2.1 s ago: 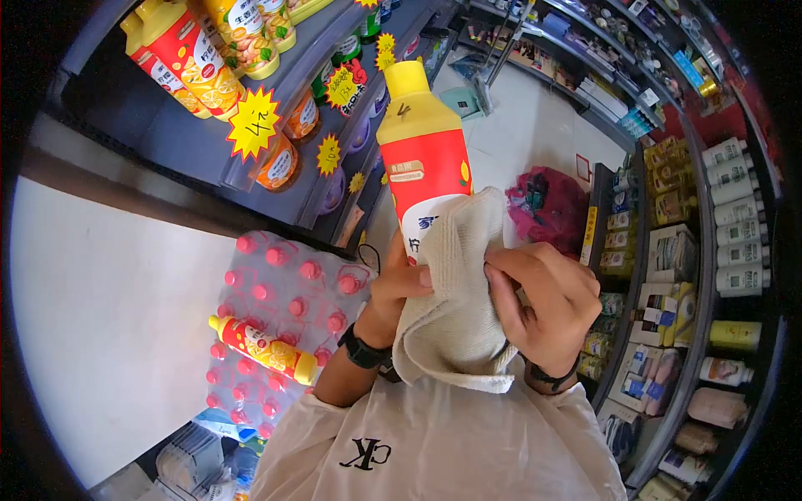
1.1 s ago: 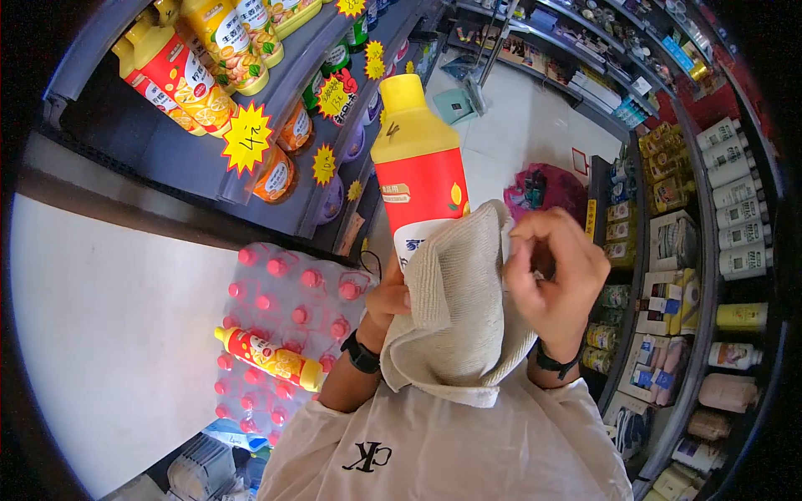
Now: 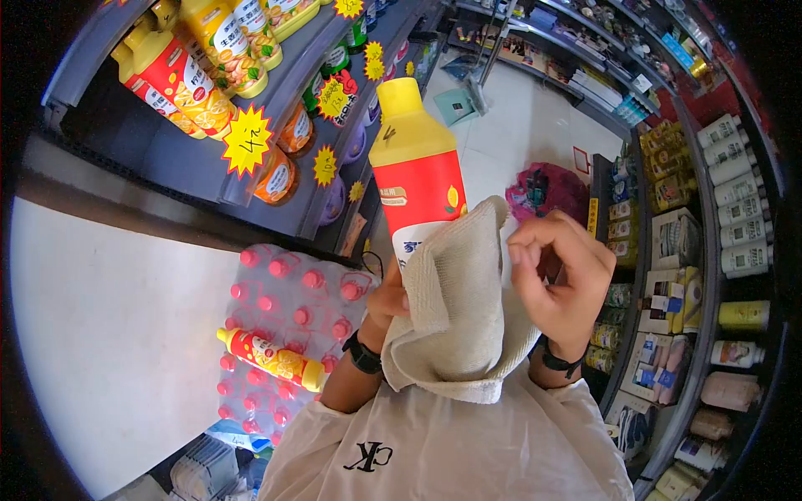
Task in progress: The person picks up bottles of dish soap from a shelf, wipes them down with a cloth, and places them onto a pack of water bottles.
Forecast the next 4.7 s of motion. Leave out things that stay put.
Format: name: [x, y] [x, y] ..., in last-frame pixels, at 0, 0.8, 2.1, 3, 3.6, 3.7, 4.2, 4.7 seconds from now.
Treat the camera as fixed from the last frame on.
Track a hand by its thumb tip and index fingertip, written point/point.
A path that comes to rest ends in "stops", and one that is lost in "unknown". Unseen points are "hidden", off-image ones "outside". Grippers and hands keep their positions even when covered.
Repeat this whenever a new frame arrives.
off-white cloth: hidden [460, 302] [432, 299] [437, 290] [448, 278] [450, 277] [457, 269] [519, 274]
right hand: [515, 247]/[519, 240] [503, 259]/[510, 248] [474, 283]/[489, 265] [500, 258]/[504, 255] [514, 229]/[514, 233] [523, 214]/[515, 229] [540, 249]/[515, 201] [591, 250]/[562, 209]

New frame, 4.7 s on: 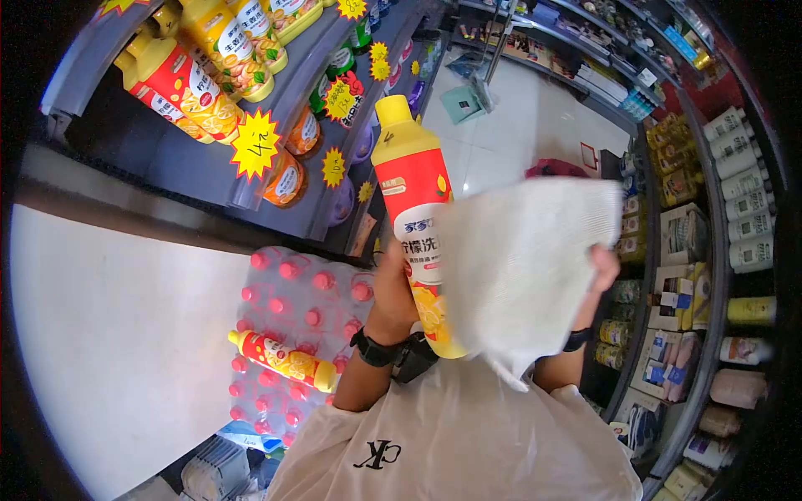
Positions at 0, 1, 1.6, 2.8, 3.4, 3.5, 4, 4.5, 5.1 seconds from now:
yellow dish soap bottle with red label: [421, 225] hidden hidden [440, 232] [419, 251] [427, 253] [410, 248] [412, 257] [285, 316]
off-white cloth: [529, 273] [454, 267] [450, 274] [467, 240] [522, 213] [524, 212] [521, 268] [496, 267] [456, 271]
right hand: [600, 248]/[571, 207] [489, 360]/[447, 329] [478, 371]/[438, 330] [464, 255]/[488, 177] [590, 232]/[572, 199] [590, 236]/[564, 198] [627, 267]/[560, 226] [533, 258]/[526, 230] [509, 269]/[496, 252]

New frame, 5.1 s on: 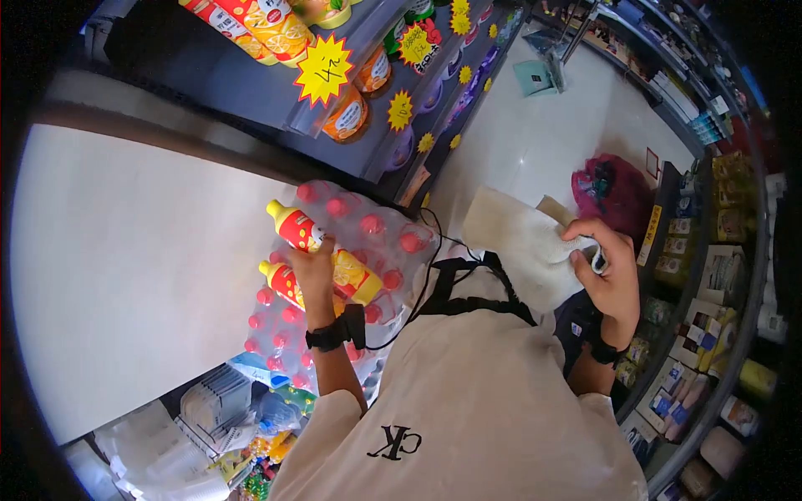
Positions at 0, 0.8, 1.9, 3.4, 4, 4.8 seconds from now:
yellow dish soap bottle with red label: [326, 254] [335, 273] [321, 267] stops
off-white cloth: [524, 244] [491, 248] [512, 266] [528, 241] [530, 234] [534, 237]
left hand: [328, 236]/[311, 234] [324, 252]/[297, 234] [476, 255]/[477, 246] [485, 213]/[488, 207] [482, 204]/[475, 212] [481, 205]/[469, 187]
right hand: [577, 257]/[569, 235] [542, 259]/[527, 243] [573, 275]/[554, 273] [575, 273]/[589, 261] [579, 254]/[597, 255] [586, 243]/[611, 248]

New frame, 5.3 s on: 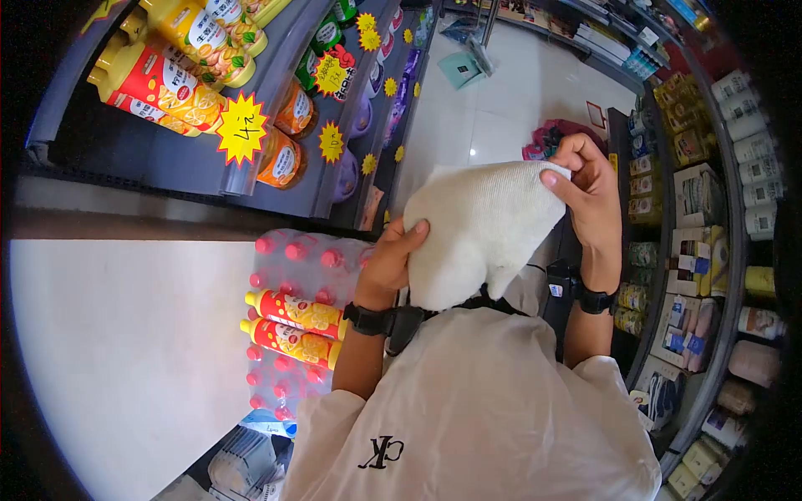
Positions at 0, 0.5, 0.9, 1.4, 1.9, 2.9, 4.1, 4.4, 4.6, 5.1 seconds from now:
yellow dish soap bottle with red label: [167, 85] [167, 85] [167, 85] [167, 85] [167, 85] [153, 83] [229, 293] [426, 295] [376, 188] [400, 214]
off-white cloth: [476, 228] [454, 233] [460, 234] [473, 248] [456, 217] [470, 204] [479, 187] [400, 198] [403, 254] [419, 298]
left hand: [423, 223]/[439, 206] [407, 205]/[417, 189] [421, 225]/[419, 198] [398, 250]/[406, 258] [420, 228]/[400, 208] [197, 90]/[146, 129] [294, 274]/[237, 239] [435, 252]/[410, 202] [342, 222]/[401, 189] [362, 220]/[422, 211]
right hand: [539, 175]/[555, 157] [500, 215]/[490, 209] [512, 214]/[494, 189] [543, 223]/[535, 230] [504, 211]/[516, 166] [518, 222]/[500, 181] [519, 213]/[499, 177] [443, 316]/[387, 227] [464, 337]/[401, 297] [484, 344]/[432, 328]

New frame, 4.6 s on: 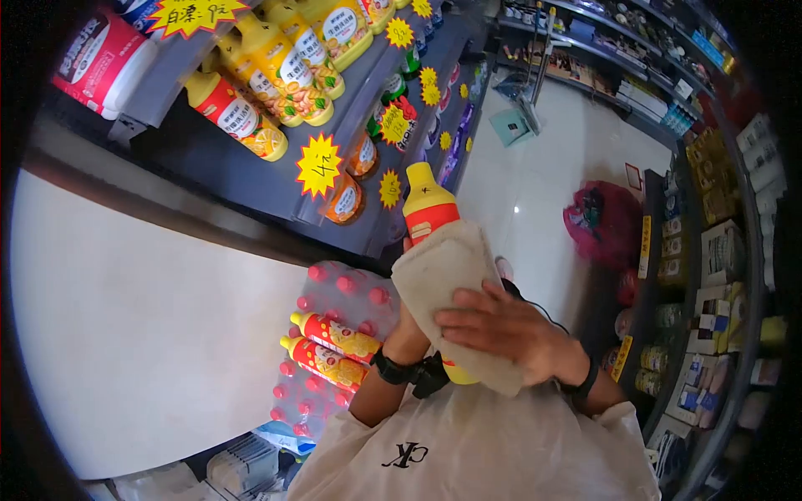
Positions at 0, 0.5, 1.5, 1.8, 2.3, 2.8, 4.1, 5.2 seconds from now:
yellow dish soap bottle with red label: [437, 238] [454, 262] [472, 267] [494, 275] [487, 288] [454, 260] [477, 257] [477, 240]
off-white cloth: [454, 294] [461, 331] [553, 250] [543, 217] [487, 208] [534, 302] [468, 324] [465, 295]
left hand: [406, 262]/[456, 241] [421, 263]/[470, 261] [441, 247]/[487, 246] [465, 247]/[515, 249] [463, 264]/[497, 263] [427, 239]/[464, 226] [440, 251]/[488, 253] [443, 271]/[469, 248]
right hand: [493, 368]/[449, 327] [510, 375]/[470, 355] [589, 262]/[573, 240] [537, 260]/[536, 215] [499, 282]/[479, 228] [608, 256]/[564, 295] [532, 365]/[485, 362] [503, 359]/[462, 334]

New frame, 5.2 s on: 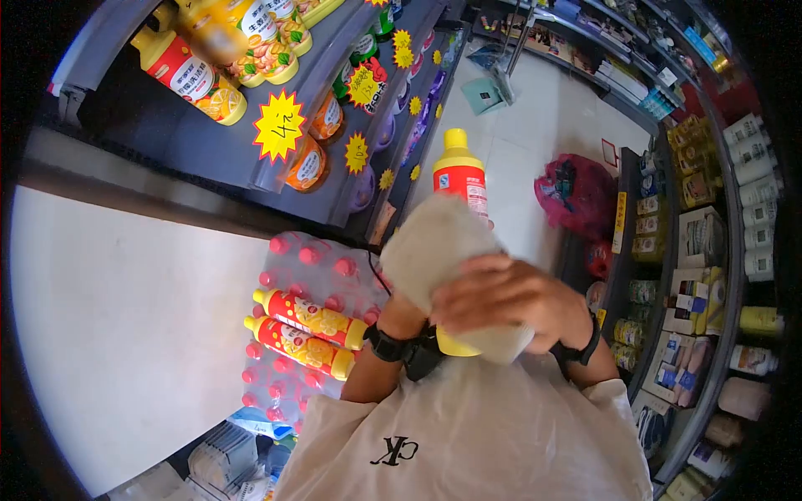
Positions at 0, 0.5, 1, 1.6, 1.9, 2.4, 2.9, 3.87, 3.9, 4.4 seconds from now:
yellow dish soap bottle with red label: [461, 207] [442, 226] [459, 247] [467, 250] [434, 217] [205, 196] [152, 151] [218, 362] [226, 368] [291, 376]
off-white cloth: [449, 269] [431, 310] [559, 199] [479, 172] [435, 311] [494, 311] [489, 303] [488, 291] [485, 291] [436, 301]
left hand: [421, 241]/[450, 215] [412, 239]/[452, 225] [423, 217]/[487, 232] [431, 232]/[470, 217] [396, 221]/[440, 207] [260, 186]/[201, 176] [182, 131]/[144, 133] [218, 356]/[208, 340] [224, 359]/[216, 349] [294, 365]/[286, 369]
right hand: [493, 342]/[448, 315] [480, 383]/[430, 357] [580, 205]/[561, 178] [475, 251]/[457, 191] [495, 371]/[448, 352] [545, 290]/[512, 298] [528, 287]/[500, 286] [520, 265]/[504, 258] [517, 263]/[501, 257] [451, 270]/[445, 280]

